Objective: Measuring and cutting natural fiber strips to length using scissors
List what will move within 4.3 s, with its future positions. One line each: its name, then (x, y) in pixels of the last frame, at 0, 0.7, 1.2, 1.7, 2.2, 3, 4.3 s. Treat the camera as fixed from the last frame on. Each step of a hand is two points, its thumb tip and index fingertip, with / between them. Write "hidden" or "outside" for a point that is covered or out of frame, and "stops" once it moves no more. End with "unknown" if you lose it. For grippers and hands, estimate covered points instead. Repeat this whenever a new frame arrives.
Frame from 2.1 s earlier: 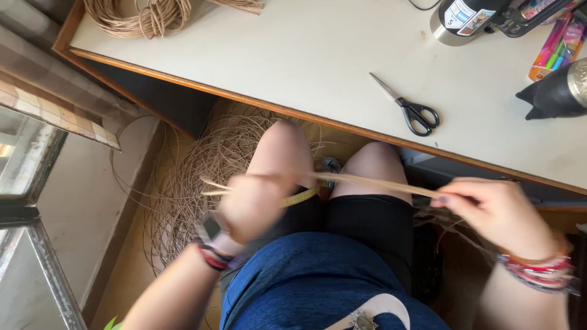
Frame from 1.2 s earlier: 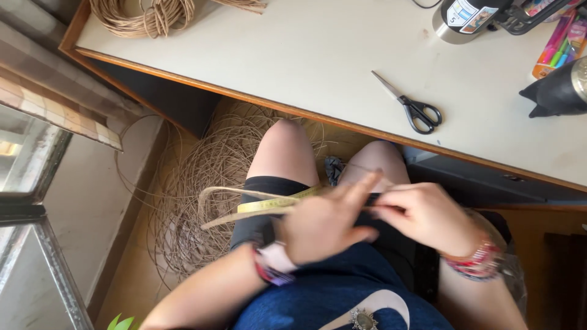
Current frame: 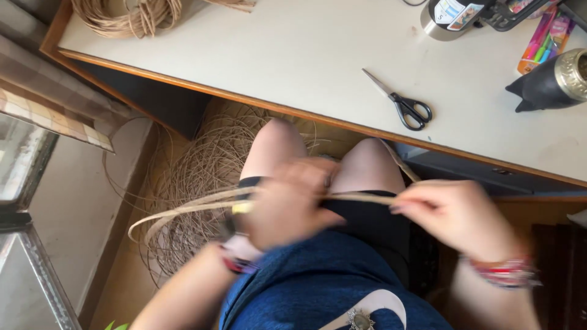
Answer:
bunch of tan fiber strips: (353, 196) (370, 208) (372, 211) (372, 209) (358, 214) (338, 167) (341, 192)
left hand: (342, 219)/(336, 167) (366, 213)/(352, 210) (377, 226)/(361, 212) (372, 229)/(368, 207) (362, 225)/(368, 173) (240, 168)/(246, 168) (309, 204)/(305, 184)
right hand: (401, 207)/(394, 208) (377, 213)/(379, 215) (375, 215)/(378, 219) (374, 211)/(370, 217) (366, 212)/(367, 213) (427, 184)/(413, 186) (399, 199)/(391, 202)

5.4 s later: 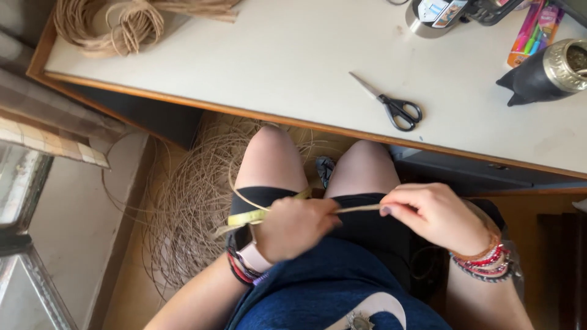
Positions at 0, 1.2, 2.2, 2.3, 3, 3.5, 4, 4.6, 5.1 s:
black-handled scissors: (388, 103) (372, 190) (388, 106) (387, 101) stops
bunch of tan fiber strips: (358, 209) (324, 162) (336, 169) (337, 162) (350, 153) (332, 159) (350, 178) (350, 175) (351, 196)
left hand: (339, 216)/(328, 215) (311, 173)/(316, 186) (329, 178)/(335, 195) (330, 171)/(337, 189) (349, 159)/(364, 159) (252, 132)/(259, 131) (271, 185)/(291, 157) (285, 163)/(283, 152) (334, 199)/(319, 203)
right hand: (387, 206)/(382, 210) (368, 224)/(356, 203) (399, 119)/(397, 109) (387, 134)/(368, 117) (346, 171)/(336, 188) (395, 179)/(395, 195) (412, 190)/(420, 198) (419, 185)/(418, 189) (379, 202)/(375, 203)

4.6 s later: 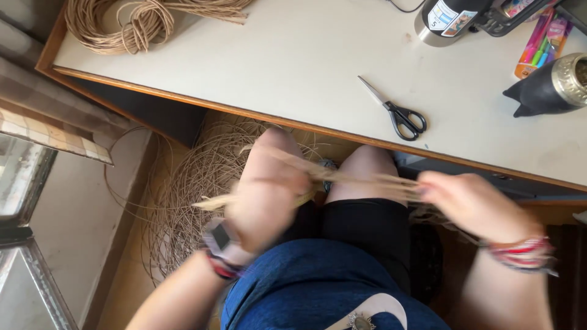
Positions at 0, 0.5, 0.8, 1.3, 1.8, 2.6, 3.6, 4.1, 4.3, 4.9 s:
bunch of tan fiber strips: (358, 182) (357, 203) (347, 194) (343, 162) (353, 190) (329, 183) (353, 208) (336, 185) (359, 204) (364, 202)
left hand: (294, 168)/(293, 157) (341, 205)/(326, 208) (286, 204)/(276, 173) (254, 176)/(242, 182) (319, 219)/(327, 180) (236, 147)/(283, 175) (360, 227)/(355, 182) (270, 191)/(279, 161) (332, 214)/(332, 188) (354, 208)/(335, 206)
right hand: (425, 194)/(424, 198) (385, 210)/(381, 210) (421, 206)/(424, 214) (435, 194)/(444, 203) (396, 193)/(408, 203) (426, 186)/(415, 194) (362, 213)/(375, 218) (409, 202)/(403, 202) (373, 211)/(360, 202) (383, 211)/(389, 212)

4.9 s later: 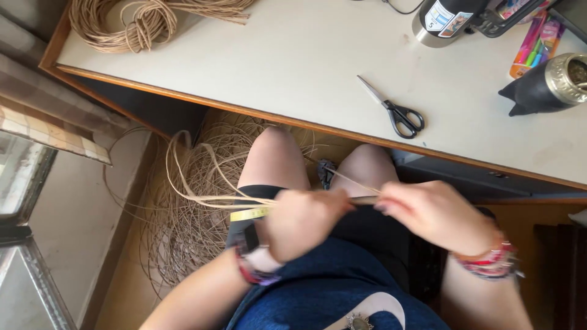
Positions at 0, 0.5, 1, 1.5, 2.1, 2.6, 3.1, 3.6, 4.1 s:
black-handled scissors: (392, 108) (392, 108) (392, 108) (392, 108) (392, 108) (392, 108) (392, 108) (392, 109) (392, 157)
bunch of tan fiber strips: (363, 200) (359, 200) (358, 201) (357, 201) (353, 190) (356, 200) (356, 187) (336, 158) (286, 149)
left hand: (354, 206)/(335, 204) (356, 203)/(340, 204) (359, 210)/(341, 206) (356, 219)/(344, 207) (319, 192)/(317, 194) (340, 206)/(335, 203) (282, 194)/(291, 191) (334, 166)/(332, 185) (283, 157)/(294, 172)
right hand: (382, 209)/(388, 209) (371, 209)/(385, 211) (367, 209)/(379, 213) (372, 210)/(354, 201) (389, 197)/(389, 199) (375, 204)/(359, 198) (426, 196)/(405, 179) (404, 130)/(410, 101) (385, 174)/(376, 162)

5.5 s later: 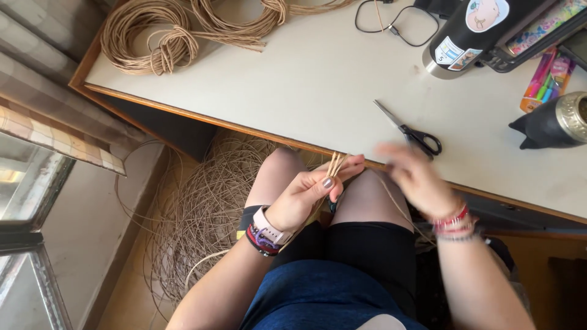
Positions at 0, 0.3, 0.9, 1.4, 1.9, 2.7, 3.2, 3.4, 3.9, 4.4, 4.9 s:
bunch of tan fiber strips: (333, 170) (335, 154) (342, 191) (359, 212) (358, 187) (354, 224) (357, 214) (363, 216) (371, 224) (374, 223) (376, 227)
left hand: (336, 178)/(336, 203) (341, 159)/(358, 159) (306, 132)/(320, 146) (340, 211)/(333, 219) (258, 179)/(267, 174) (353, 241)/(353, 189) (335, 226)/(327, 175) (330, 214)/(327, 220) (368, 226)/(347, 228) (359, 225)/(347, 217) (367, 234)/(353, 219)
right hand: (392, 166)/(373, 149) (375, 187)/(362, 199) (357, 201)/(351, 224) (380, 218)/(379, 222) (448, 213)/(456, 231) (374, 234)/(389, 237) (406, 229)/(404, 231) (402, 226)/(403, 228) (386, 232)/(396, 234) (398, 229)/(409, 237) (391, 232)/(400, 234)

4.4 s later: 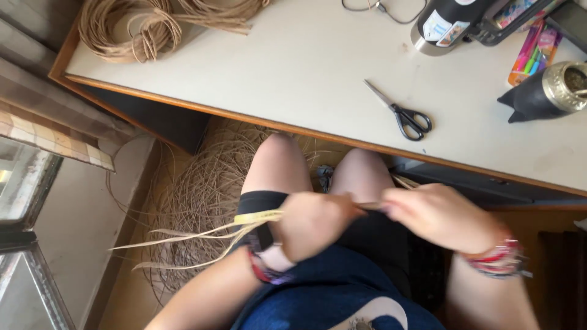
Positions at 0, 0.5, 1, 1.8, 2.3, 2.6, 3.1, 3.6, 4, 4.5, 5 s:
black-handled scissors: (399, 111) (399, 111) (399, 111) (399, 111) (399, 111) (399, 111) (399, 111) (399, 111) (399, 111) (390, 128) (362, 201)
bunch of tan fiber strips: (369, 206) (371, 210) (368, 214) (372, 206) (365, 214) (347, 181) (344, 185) (360, 195) (361, 211) (313, 172) (297, 168)
left hand: (354, 209)/(341, 202) (362, 217)/(347, 204) (377, 226)/(349, 222) (357, 213)/(348, 201) (370, 222)/(357, 202) (269, 184)/(257, 189) (281, 187)/(277, 189) (296, 197)/(293, 198) (363, 218)/(357, 197) (306, 186)/(304, 199) (294, 181)/(295, 197)
right hand: (392, 211)/(403, 218) (386, 214)/(394, 216) (385, 217)/(369, 209) (389, 209)/(402, 211) (381, 215)/(374, 211) (429, 205)/(432, 210) (410, 200)/(411, 206) (427, 207)/(408, 193) (377, 209)/(358, 199) (400, 155)/(401, 123) (373, 232)/(355, 214)

